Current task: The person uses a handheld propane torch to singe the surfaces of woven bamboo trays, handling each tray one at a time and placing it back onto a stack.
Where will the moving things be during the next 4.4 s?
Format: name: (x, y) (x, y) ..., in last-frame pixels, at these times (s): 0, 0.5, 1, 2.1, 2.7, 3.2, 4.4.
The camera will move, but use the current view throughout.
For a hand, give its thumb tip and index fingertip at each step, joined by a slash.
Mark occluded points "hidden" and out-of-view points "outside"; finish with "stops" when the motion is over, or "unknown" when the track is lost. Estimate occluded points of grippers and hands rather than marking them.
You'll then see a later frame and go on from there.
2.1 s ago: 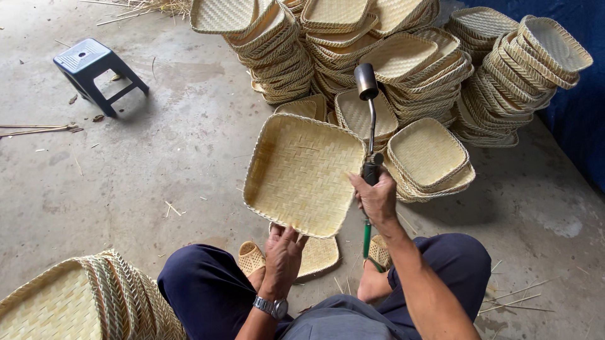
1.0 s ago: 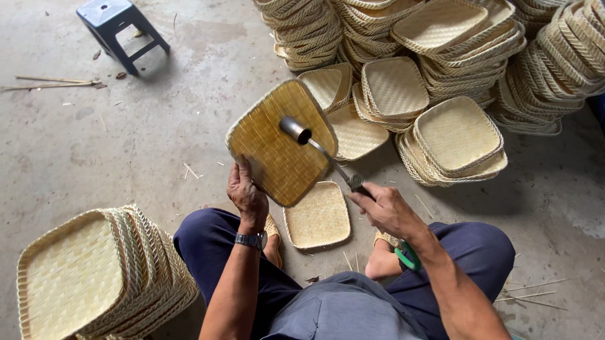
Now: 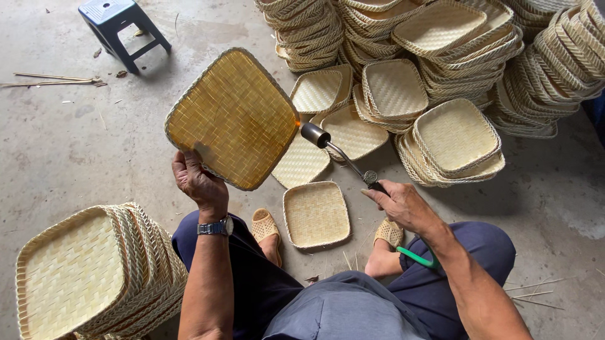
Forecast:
propane torch with green hose: (350, 163) (358, 157) (361, 151) (363, 129) (345, 148) (335, 172) (351, 148)
square woven bamboo tray: (233, 118) (240, 130) (251, 146) (308, 186) (321, 179) (268, 146) (265, 144)
left hand: (184, 152)/(188, 145) (185, 141)/(189, 138) (196, 137)/(201, 136) (265, 140)/(260, 129) (316, 175)/(323, 173) (241, 160)/(243, 152) (212, 162)/(221, 159)
right hand: (368, 195)/(374, 200) (375, 188)/(387, 203) (379, 181)/(387, 196) (359, 179)/(372, 172) (346, 193)/(359, 187) (351, 205)/(356, 208) (364, 183)/(368, 192)

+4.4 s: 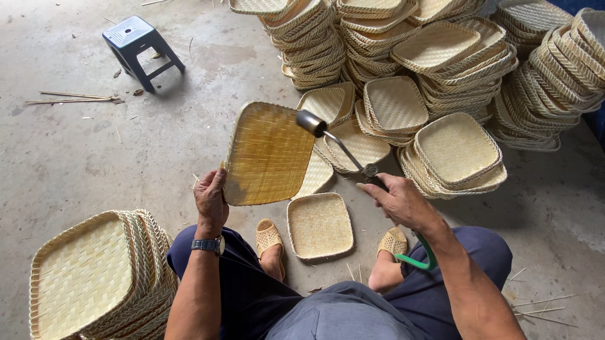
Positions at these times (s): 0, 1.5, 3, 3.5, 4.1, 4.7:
propane torch with green hose: (351, 157) (364, 182) (393, 134) (376, 161) (380, 162) (378, 173)
square woven bamboo tray: (269, 154) (236, 132) (311, 181) (276, 169) (259, 159) (242, 140)
left hand: (218, 171)/(227, 168) (193, 168)/(202, 158) (273, 170)/(275, 166) (228, 166)/(237, 161) (194, 166)/(207, 161) (186, 166)/(198, 156)
right hand: (363, 190)/(367, 199) (387, 210)/(395, 221) (403, 180)/(407, 177) (397, 190)/(408, 207) (407, 187)/(416, 205) (405, 201)/(415, 218)

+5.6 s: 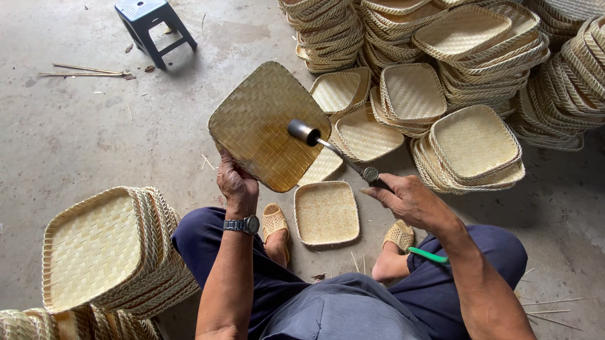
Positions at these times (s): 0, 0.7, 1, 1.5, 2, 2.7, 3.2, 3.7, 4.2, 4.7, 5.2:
propane torch with green hose: (350, 161) (372, 169) (368, 143) (390, 175) (383, 150) (378, 171) (353, 159) (374, 143) (324, 162) (380, 113) (373, 124)
square woven bamboo tray: (269, 127) (251, 126) (271, 137) (243, 122) (268, 154) (246, 115) (257, 128) (255, 137) (282, 144) (142, 144) (54, 264)
left hand: (221, 151)/(230, 143) (199, 152)/(209, 141) (207, 146)/(220, 140) (170, 135)/(185, 126) (211, 134)/(222, 134) (194, 145)/(207, 132) (222, 149)/(233, 147) (277, 164)/(277, 164) (291, 198)/(296, 193) (216, 187)/(215, 176) (101, 290)/(109, 275)
right hand: (368, 192)/(379, 199) (395, 201)/(397, 206) (388, 172)/(393, 184) (417, 201)/(427, 220) (413, 174)/(421, 194) (407, 195)/(418, 212) (376, 190)/(383, 204) (403, 175)/(405, 188) (352, 182)/(356, 190) (401, 144)/(401, 154) (387, 148)/(396, 160)

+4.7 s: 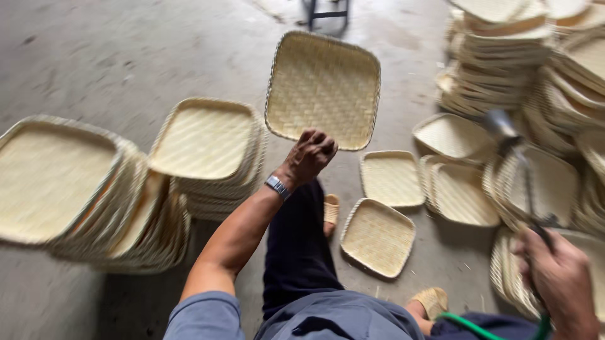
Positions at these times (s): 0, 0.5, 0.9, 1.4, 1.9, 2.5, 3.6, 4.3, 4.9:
propane torch with green hose: (528, 194) (500, 197) (489, 202) (501, 202) (531, 202) (534, 206) (513, 199) (431, 215) (405, 209)
square woven bamboo tray: (323, 91) (191, 137) (194, 133) (193, 134) (191, 146) stops
square woven bamboo tray, darker weave: (378, 237) (378, 237) (378, 237) (378, 237) (378, 237) (360, 242) (380, 247) (389, 166) (360, 107)
left hand: (327, 158)/(333, 149) (193, 176)/(205, 169) (240, 168)/(233, 160) (218, 178)/(223, 170) (334, 173)/(332, 151) (346, 234)/(332, 228) (368, 232)/(368, 233) (364, 153)/(370, 151) (313, 117)/(326, 109)
right hand: (532, 237)/(521, 245) (499, 228)/(499, 245) (489, 231)/(487, 249) (498, 237)/(497, 249) (515, 236)/(516, 237) (511, 233)/(506, 240) (497, 228)/(496, 232) (445, 251)/(436, 254) (419, 234)/(420, 226)

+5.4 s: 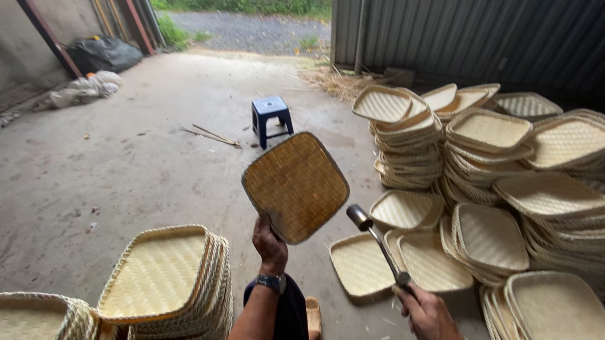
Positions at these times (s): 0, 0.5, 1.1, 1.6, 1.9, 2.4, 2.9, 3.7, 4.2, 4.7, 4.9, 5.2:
propane torch with green hose: (388, 257) (397, 245) (404, 239) (410, 226) (412, 222) (427, 231) (435, 242) (437, 259) (458, 246) (482, 246) (469, 243) (457, 243)
square woven bamboo tray, darker weave: (295, 187) (299, 180) (313, 189) (323, 201) (327, 210) (335, 222) (341, 232) (341, 230) (379, 239) (408, 307) (404, 312) (398, 315)
left hand: (260, 216)/(269, 206) (259, 211)/(269, 201) (269, 210)/(279, 205) (275, 210)/(286, 206) (281, 213)/(292, 209) (297, 214)/(301, 208) (307, 219)/(308, 213) (301, 216)/(307, 215) (320, 250)/(330, 243) (332, 241)/(331, 226) (351, 244)/(355, 234) (369, 259)/(371, 255)
right hand: (400, 296)/(395, 289) (413, 279)/(409, 283) (418, 266)/(418, 272) (423, 255)/(421, 263) (426, 250)/(430, 270) (452, 255)/(458, 279) (463, 267)/(472, 292) (455, 290)/(458, 312) (433, 283)/(442, 290) (467, 292)/(475, 288) (466, 295)/(470, 289) (456, 297)/(459, 291)

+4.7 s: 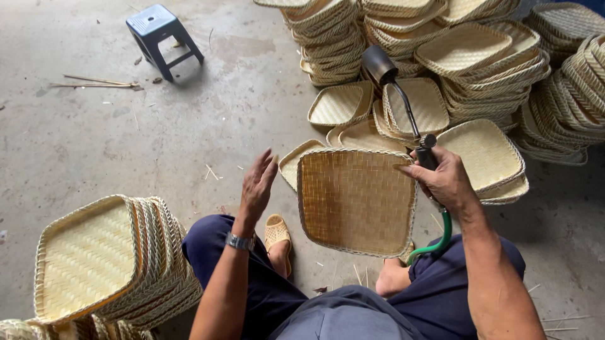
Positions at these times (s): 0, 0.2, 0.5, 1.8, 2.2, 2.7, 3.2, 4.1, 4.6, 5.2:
propane torch with green hose: (412, 120) (399, 121) (389, 125) (351, 186) (356, 178) (368, 165) (341, 162) (362, 179) (381, 158) (393, 166)
square woven bamboo tray, darker weave: (357, 201) (353, 207) (349, 212) (258, 130) (264, 132) (274, 137) (295, 145) (283, 131) (289, 141) (277, 148)
left hand: (272, 167)/(269, 152) (289, 163)/(294, 151) (312, 171)/(316, 166) (222, 165)/(223, 159) (222, 162)/(226, 157) (224, 161)/(228, 155) (246, 163)/(249, 157) (232, 156)/(236, 149) (234, 155)/(239, 150) (228, 144)/(235, 142)
right hand: (406, 168)/(413, 162) (404, 172)/(407, 165) (396, 176)/(398, 169) (370, 210)/(376, 210) (371, 199)/(387, 203) (382, 184)/(395, 197) (362, 185)/(371, 199) (377, 198)/(387, 204) (397, 182)/(400, 193) (413, 183)/(422, 207)

